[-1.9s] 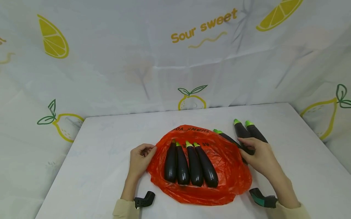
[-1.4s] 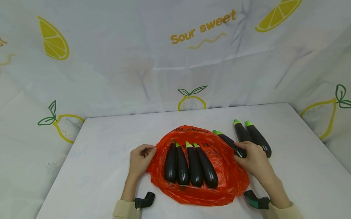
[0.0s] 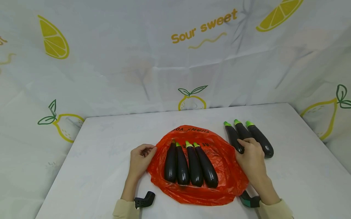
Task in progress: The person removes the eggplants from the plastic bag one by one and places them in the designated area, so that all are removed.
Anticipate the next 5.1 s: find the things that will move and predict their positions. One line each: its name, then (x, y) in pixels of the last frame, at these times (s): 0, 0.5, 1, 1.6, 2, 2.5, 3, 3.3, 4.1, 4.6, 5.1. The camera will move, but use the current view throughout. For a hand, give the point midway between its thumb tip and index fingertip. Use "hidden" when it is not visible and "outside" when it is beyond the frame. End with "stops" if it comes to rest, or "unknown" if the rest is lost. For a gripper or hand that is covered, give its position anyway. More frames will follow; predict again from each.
dark purple eggplant with green stem: (207, 165) (207, 165) (207, 165) (207, 165) (207, 165) (207, 166) (209, 159) (219, 149) (252, 130) (264, 127) (270, 129)
right hand: (242, 146) (245, 141) (235, 142) (211, 158) (207, 163) (208, 166) (213, 160) (224, 151) (260, 135) (273, 131) (280, 133)

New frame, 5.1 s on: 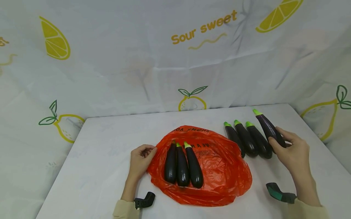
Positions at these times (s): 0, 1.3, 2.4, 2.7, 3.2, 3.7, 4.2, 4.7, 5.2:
dark purple eggplant with green stem: (270, 130) (268, 135) (265, 135) stops
right hand: (280, 133) (279, 138) (277, 135) (271, 131) (252, 133) (232, 140) (220, 146) (201, 159) (195, 165)

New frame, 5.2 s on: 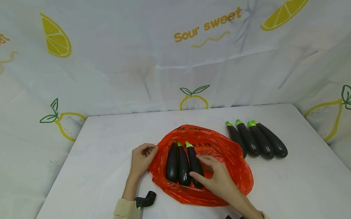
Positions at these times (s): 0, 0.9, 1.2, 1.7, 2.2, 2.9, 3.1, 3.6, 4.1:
dark purple eggplant with green stem: (195, 165) (195, 163) (196, 160) (201, 154) (215, 143) (236, 132) (243, 130) (259, 127) (269, 127)
right hand: (196, 165) (198, 167) (201, 165) (207, 159) (222, 149) (244, 139) (251, 137) (269, 133) (279, 132)

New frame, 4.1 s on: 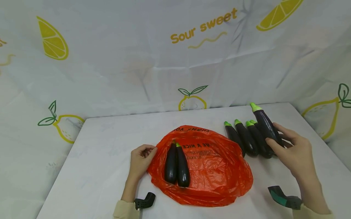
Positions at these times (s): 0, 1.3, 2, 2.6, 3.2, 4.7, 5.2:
dark purple eggplant with green stem: (267, 127) (270, 130) (288, 134) (285, 135) (283, 135) (277, 134) (277, 134)
right hand: (276, 131) (280, 135) (298, 137) (297, 140) (297, 140) (298, 134) (293, 131)

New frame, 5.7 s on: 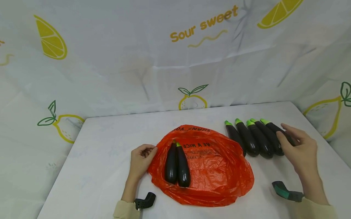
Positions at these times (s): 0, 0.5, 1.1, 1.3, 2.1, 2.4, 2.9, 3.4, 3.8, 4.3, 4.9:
right hand: (287, 129) (280, 130) (272, 130) (266, 132) (248, 136) (242, 138) (237, 140) (230, 143) (229, 145) (222, 149) (196, 160)

